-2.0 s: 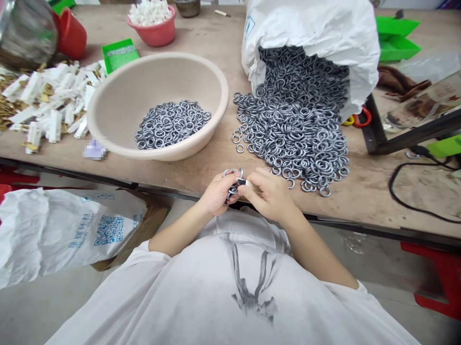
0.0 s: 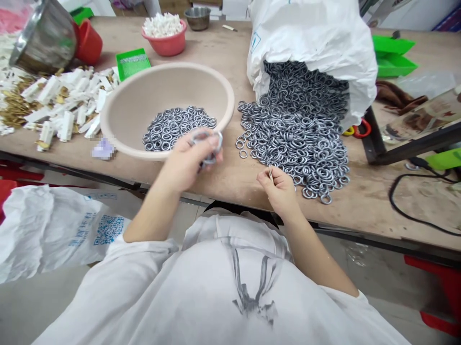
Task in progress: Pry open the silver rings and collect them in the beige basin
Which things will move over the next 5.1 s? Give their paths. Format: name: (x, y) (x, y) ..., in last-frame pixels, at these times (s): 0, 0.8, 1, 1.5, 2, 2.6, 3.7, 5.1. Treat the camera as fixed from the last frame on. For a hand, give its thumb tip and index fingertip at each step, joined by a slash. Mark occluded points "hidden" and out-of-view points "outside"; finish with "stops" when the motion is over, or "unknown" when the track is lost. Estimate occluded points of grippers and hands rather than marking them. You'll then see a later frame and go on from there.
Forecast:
small blade tool with pale handle: (271, 176) (285, 173) (287, 171) (274, 175) (280, 179) (266, 186) (258, 169) (252, 185)
bunch of silver rings: hidden hidden hidden (259, 173) (265, 175) (263, 181) (244, 170) (244, 185)
left hand: (222, 140)/(217, 147) (251, 155)/(247, 140) (247, 164)/(252, 155) (262, 181)/(268, 164) (270, 172)/(263, 186) (267, 179)/(253, 192) (242, 171)/(240, 175) (253, 180)/(241, 190)
right hand: (257, 172)/(262, 181) (276, 168)/(271, 171) (277, 168)/(271, 172) (260, 173)/(260, 175) (263, 179)/(268, 178) (263, 190)/(266, 199) (245, 167)/(244, 174) (249, 184)/(258, 198)

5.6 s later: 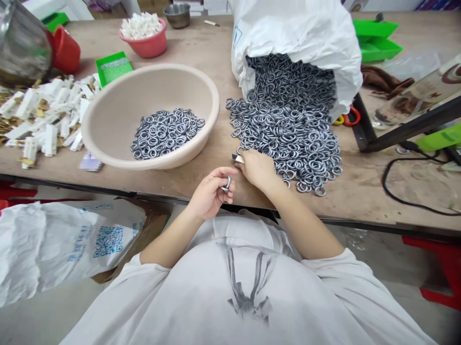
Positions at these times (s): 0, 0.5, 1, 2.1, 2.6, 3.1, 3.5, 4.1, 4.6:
small blade tool with pale handle: (238, 158) (252, 169) (247, 182) (243, 154) (240, 154) (249, 154) (253, 164) (246, 172) (252, 171)
bunch of silver rings: (226, 184) (235, 180) (234, 185) (224, 190) (221, 188) (222, 183) (239, 178) (233, 185) (232, 183)
left hand: (231, 180)/(234, 175) (240, 168)/(240, 182) (243, 174)/(234, 191) (234, 183)/(235, 189) (228, 174)/(228, 179) (233, 171)/(229, 171) (243, 170)/(238, 181) (242, 172)/(239, 183) (240, 175)/(236, 183)
right hand: (238, 163)/(240, 159) (240, 168)/(243, 178) (243, 184)/(250, 194) (237, 159)/(241, 159) (238, 157)/(239, 148) (243, 156)/(245, 159) (239, 169)/(239, 168) (234, 175)/(236, 169) (234, 174)/(238, 168)

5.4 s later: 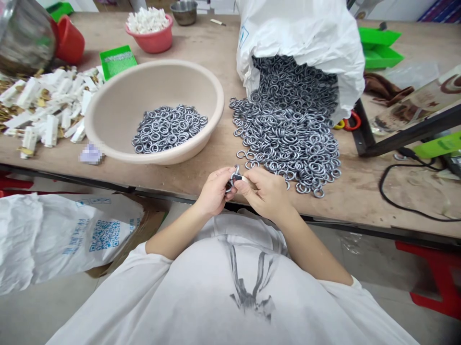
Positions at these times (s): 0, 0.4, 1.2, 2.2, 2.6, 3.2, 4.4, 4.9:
small blade tool with pale handle: (240, 178) (249, 163) (252, 173) (256, 172) (255, 174) (248, 173) (257, 160) (249, 165)
bunch of silver rings: (232, 180) (236, 188) (228, 179) (233, 173) (236, 182) (230, 182) (233, 187) (221, 180)
left hand: (239, 169)/(232, 181) (243, 177)/(235, 187) (231, 163)/(232, 177) (243, 173)/(236, 179) (245, 172)/(240, 181) (239, 168)/(234, 182) (239, 172)/(235, 188) (228, 173)/(232, 166)
right hand: (237, 182)/(245, 190) (246, 164)/(251, 177) (232, 174)/(238, 178) (241, 175)/(245, 177) (234, 178)/(241, 169) (246, 174)/(245, 186) (254, 158)/(256, 174) (248, 168)/(249, 163)

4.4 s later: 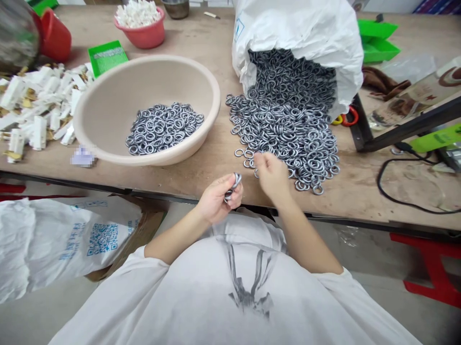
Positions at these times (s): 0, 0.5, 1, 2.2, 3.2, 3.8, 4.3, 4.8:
small blade tool with pale handle: (256, 159) (248, 163) (248, 164) (251, 174) (237, 152) (255, 161) (253, 165) (240, 179)
bunch of silver rings: (233, 187) (220, 180) (219, 179) (236, 179) (223, 182) (228, 188) (235, 185) (232, 186)
left hand: (239, 172)/(234, 188) (227, 173)/(231, 165) (226, 156)/(226, 170) (245, 167)/(236, 181) (230, 169)/(234, 170) (238, 164)/(240, 181) (246, 168)/(239, 183) (242, 167)/(237, 181)
right hand: (253, 157)/(255, 173) (247, 167)/(248, 161) (245, 167)/(248, 163) (251, 175)/(251, 185) (234, 158)/(240, 154) (245, 161)/(247, 171) (242, 167)/(241, 169) (235, 183)/(244, 190)

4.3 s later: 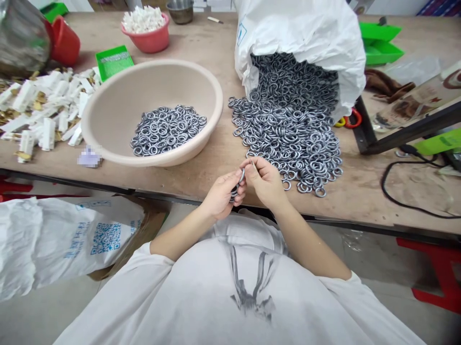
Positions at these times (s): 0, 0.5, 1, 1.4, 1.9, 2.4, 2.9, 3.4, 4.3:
small blade tool with pale handle: (254, 167) (242, 181) (252, 155) (261, 156) (262, 168) (244, 178) (247, 165) (254, 164) (246, 181)
bunch of silver rings: (236, 186) (234, 187) (231, 189) (223, 183) (233, 189) (231, 187) (231, 192) (226, 188) (233, 187)
left hand: (247, 169)/(241, 184) (243, 168)/(239, 182) (240, 172)/(241, 179) (230, 162)/(232, 174) (246, 171)/(240, 184) (242, 170)/(236, 182) (245, 180)/(236, 191) (236, 178)/(238, 177) (243, 172)/(236, 184)
right hand: (243, 169)/(243, 171) (237, 184)/(246, 191) (247, 161)/(254, 158) (248, 155)/(246, 163) (244, 171)/(241, 168) (239, 180)/(248, 190) (244, 166)/(252, 181) (255, 167)/(257, 168) (241, 185)/(246, 194)

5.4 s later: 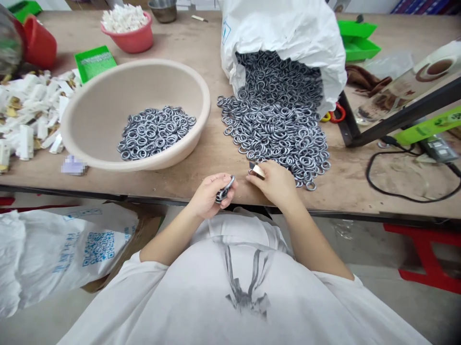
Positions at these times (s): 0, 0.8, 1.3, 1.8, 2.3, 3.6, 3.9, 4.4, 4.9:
small blade tool with pale handle: (257, 170) (250, 170) (250, 172) (248, 175) (251, 170) hidden hidden (279, 163) (272, 162)
bunch of silver rings: (224, 190) (230, 186) (229, 188) (230, 190) (229, 188) (150, 110) hidden hidden hidden
left hand: (235, 178)/(233, 187) (243, 176)/(239, 186) (243, 178)/(236, 186) (243, 177)/(235, 186) (240, 174)/(233, 185) (160, 106)/(164, 94) (168, 122)/(147, 106) (247, 147)/(245, 129) (244, 151)/(241, 151)
right hand: (246, 173)/(252, 177) (240, 171)/(245, 181) (238, 174)/(247, 185) (235, 173)/(244, 185) (236, 172)/(249, 184) (260, 161)/(266, 180) (265, 162)/(266, 178) (274, 165)/(271, 160) (269, 166)/(267, 159)

